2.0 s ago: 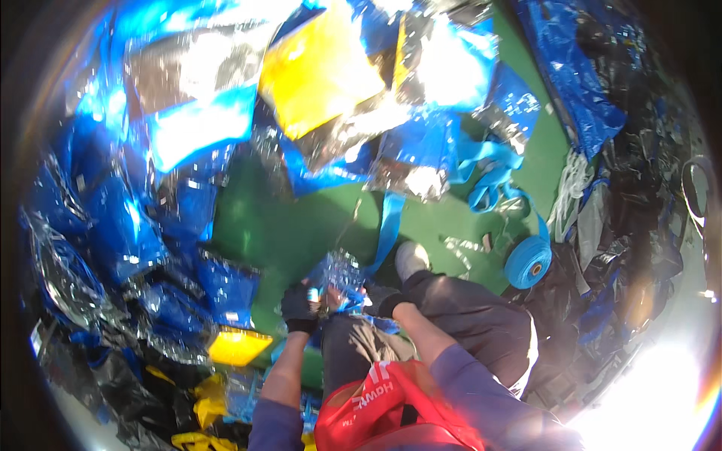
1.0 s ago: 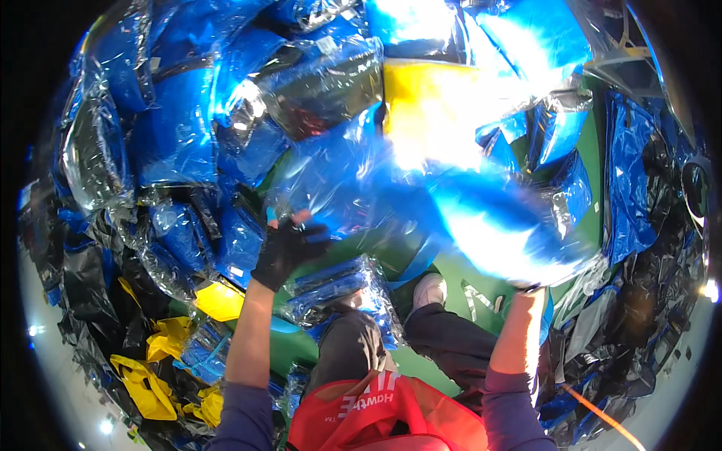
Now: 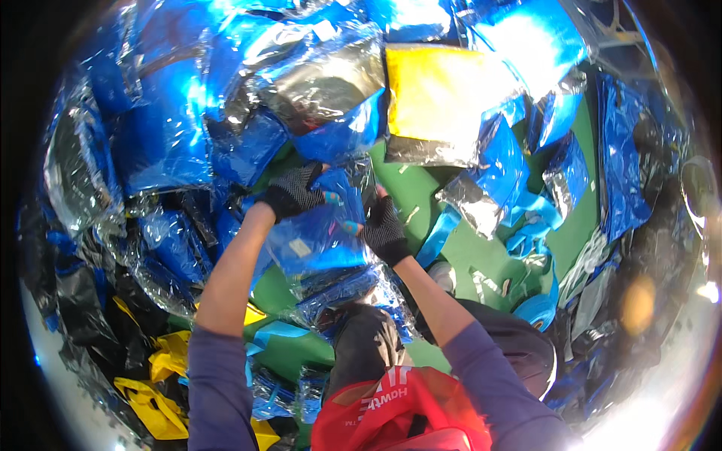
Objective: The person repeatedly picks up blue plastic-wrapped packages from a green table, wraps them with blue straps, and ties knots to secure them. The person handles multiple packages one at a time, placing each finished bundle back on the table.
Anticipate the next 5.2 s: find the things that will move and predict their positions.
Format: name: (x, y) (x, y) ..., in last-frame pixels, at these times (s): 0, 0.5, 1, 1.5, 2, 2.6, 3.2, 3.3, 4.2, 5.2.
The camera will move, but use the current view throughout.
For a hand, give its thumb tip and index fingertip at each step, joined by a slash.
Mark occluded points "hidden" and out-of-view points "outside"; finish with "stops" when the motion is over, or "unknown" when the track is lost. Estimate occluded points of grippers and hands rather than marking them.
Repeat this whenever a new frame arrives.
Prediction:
stack of blue plastic-wrapped packages: (352, 299) (352, 299) (352, 299) (352, 299) (352, 299) (362, 305) (348, 299) (347, 299) (333, 295) (339, 303)
blue wrapped package with white label: (319, 223) (321, 216) (335, 231) (333, 335) (346, 349) (307, 231) stops
blue plastic-wrapped package: (344, 180) (368, 184) (401, 182) (338, 266) hidden hidden hidden hidden hidden hidden
light blue strap: (438, 237) (438, 237) (438, 237) (438, 237) (438, 237) (438, 237) (438, 237) (438, 237) (438, 237) (434, 298)
left hand: (336, 200)/(329, 168) (318, 166)/(315, 156) (343, 182)/(332, 159) (259, 374)/(260, 339) (312, 360)/(287, 355) (350, 329)/(318, 301) (360, 311)/(329, 286) (359, 311)/(328, 286) (323, 312)/(315, 312) (296, 375)/(303, 369)
right hand: (341, 226)/(372, 182) (376, 221)/(371, 223) (401, 239)/(381, 229) (406, 333)/(388, 267) (375, 345)/(380, 305) (367, 348)/(396, 321) (383, 313)/(398, 300) (380, 316)/(398, 295) (341, 278)/(342, 263) (429, 308)/(431, 299)

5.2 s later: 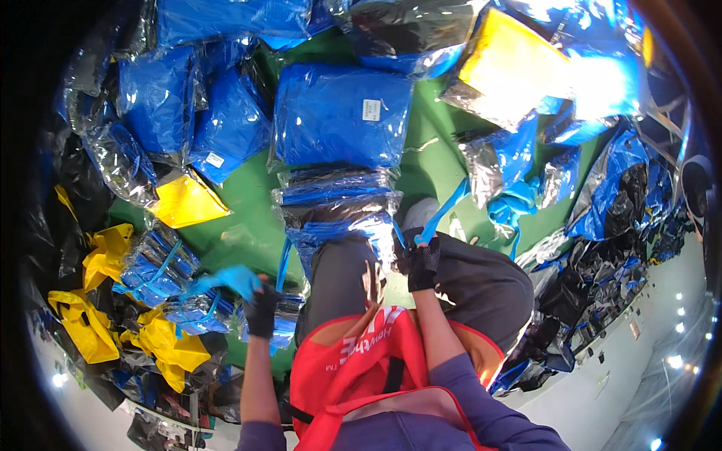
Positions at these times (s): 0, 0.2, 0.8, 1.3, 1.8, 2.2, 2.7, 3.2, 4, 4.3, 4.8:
light blue strap: (426, 231) (346, 292) (399, 258) (401, 286) (388, 339) (356, 299) (358, 238) (366, 265) (347, 280) (354, 239) (389, 243)
left hand: (257, 287)/(264, 281) (350, 342)/(346, 325) (372, 277)/(375, 266) (349, 406)/(352, 391) (300, 346)/(284, 337) (281, 332)/(275, 327) (342, 250)/(330, 231) (327, 271)/(325, 266) (313, 307)/(309, 294) (341, 349)/(337, 334) (388, 358)/(394, 333)
right hand: (419, 240)/(421, 231) (354, 321)/(350, 293) (406, 295)/(371, 270) (387, 178)/(371, 168) (496, 373)/(495, 361) (387, 205)/(382, 201) (403, 216)/(395, 221) (390, 293)/(377, 270) (346, 252)/(339, 231) (295, 176)/(293, 163) (428, 264)/(409, 258)

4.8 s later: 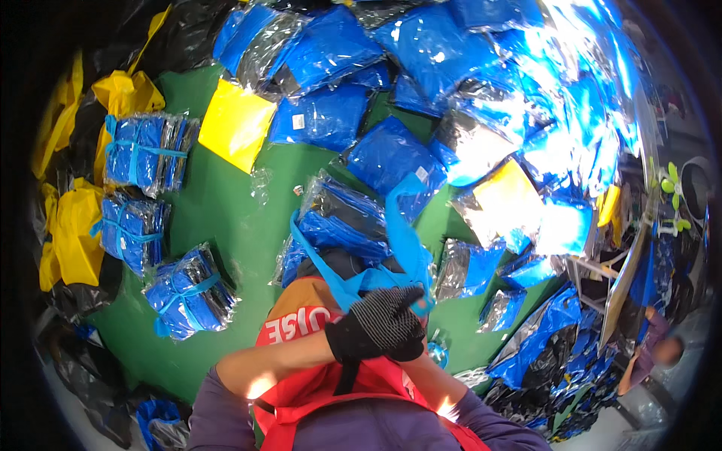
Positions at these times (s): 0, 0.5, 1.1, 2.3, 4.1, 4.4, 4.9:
stack of blue plastic-wrapped packages: (338, 225) (338, 225) (338, 225) (335, 262) (341, 257) stops
light blue strap: (372, 276) (352, 282) (340, 254) (333, 271) (346, 259) (350, 260) (345, 265)
left hand: (415, 291)/(414, 285) (242, 339)/(240, 334) (273, 337)/(281, 349) (286, 299)/(285, 295) (276, 364)/(276, 368) (288, 306)/(278, 284) (255, 295)/(263, 296)
right hand: (420, 283)/(402, 277) (382, 230)/(387, 215) (351, 176)/(355, 173) (391, 228)/(393, 240) (405, 240)/(397, 242) (408, 243)/(401, 244) (408, 255)/(402, 255)

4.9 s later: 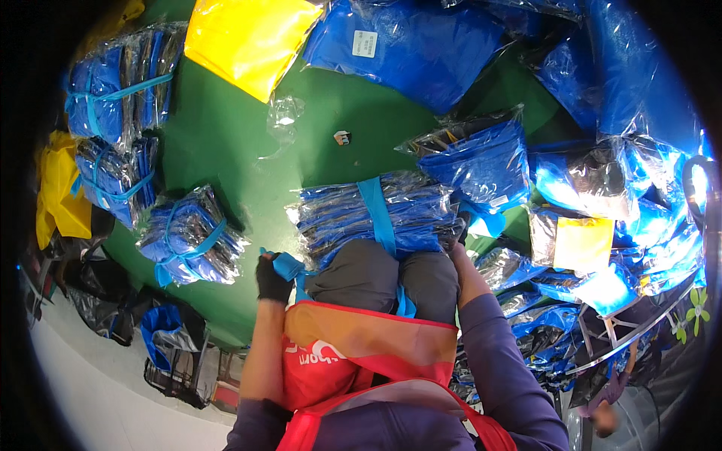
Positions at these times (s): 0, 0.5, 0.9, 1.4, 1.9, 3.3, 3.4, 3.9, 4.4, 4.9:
stack of blue plastic-wrapped packages: (378, 220) (374, 214) (375, 214) (351, 201) (354, 240) (366, 223) stops
light blue strap: (380, 220) (371, 218) (380, 221) (376, 203) (361, 239) (364, 263) (300, 255) (371, 216) (377, 218) (379, 242)
left hand: (267, 251)/(277, 254) (288, 226)/(301, 226) (295, 193)/(304, 191) (239, 180)/(242, 166) (273, 243)/(277, 239) (268, 270)/(267, 247) (318, 241)/(328, 213) (336, 203)/(347, 194) (369, 190)/(372, 174) (336, 222)/(340, 204)
right hand: (452, 216)/(445, 212) (449, 212)/(444, 208) (445, 198)/(447, 192) (459, 255)/(454, 250) (397, 274)/(412, 265) (364, 287)/(358, 278) (332, 255)/(320, 243) (378, 192)/(369, 179) (385, 203)/(389, 203) (385, 230)/(388, 226)

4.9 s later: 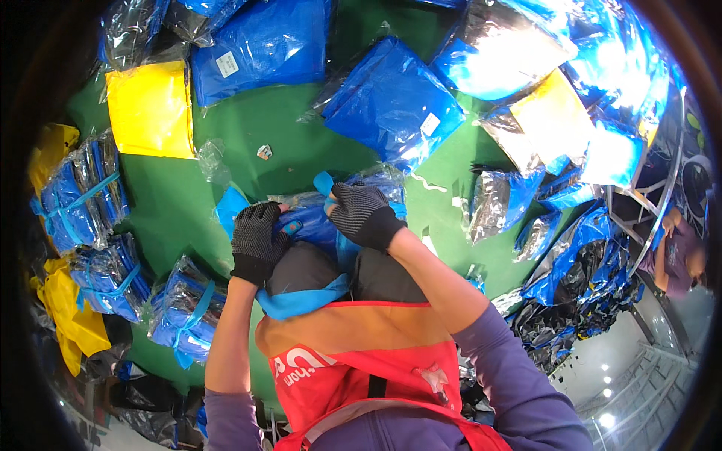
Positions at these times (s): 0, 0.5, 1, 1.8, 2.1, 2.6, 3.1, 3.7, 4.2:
light blue strap: (338, 225) (329, 218) (345, 248) (275, 249) (272, 273) (266, 263) (267, 278) (255, 259) (275, 258)
left hand: (290, 227)/(284, 208) (294, 223)/(284, 209) (299, 220)/(285, 205) (278, 278)/(272, 266) (278, 267)/(286, 263) (248, 236)/(241, 228) (248, 288)/(258, 282) (227, 285)/(236, 271) (261, 261)/(277, 261)
right hand: (334, 209)/(337, 205) (324, 224)/(336, 221) (340, 268)/(345, 261) (278, 294)/(275, 283) (266, 278)/(265, 266) (256, 257)/(261, 248) (267, 261)/(270, 256) (257, 278)/(249, 264) (272, 275)/(249, 270)

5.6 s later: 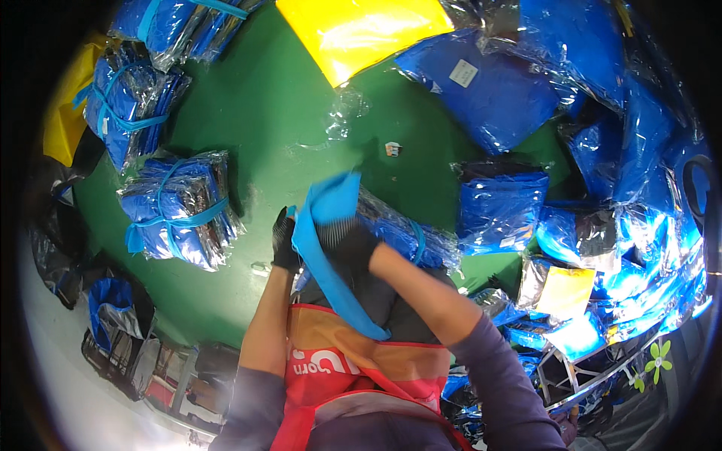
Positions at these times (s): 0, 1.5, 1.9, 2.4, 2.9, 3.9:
light blue strap: (318, 231) (267, 250) (310, 256) (313, 253) (309, 250) (303, 250)
left hand: (287, 212)/(296, 211) (234, 272)/(240, 261) (315, 237)/(318, 225) (314, 232)/(322, 218) (312, 231)/(320, 221) (302, 233)/(313, 220)
right hand: (292, 235)/(296, 225) (310, 241)/(325, 241) (315, 248)/(318, 237) (321, 226)/(319, 209) (331, 228)/(325, 218) (326, 237)/(322, 226)

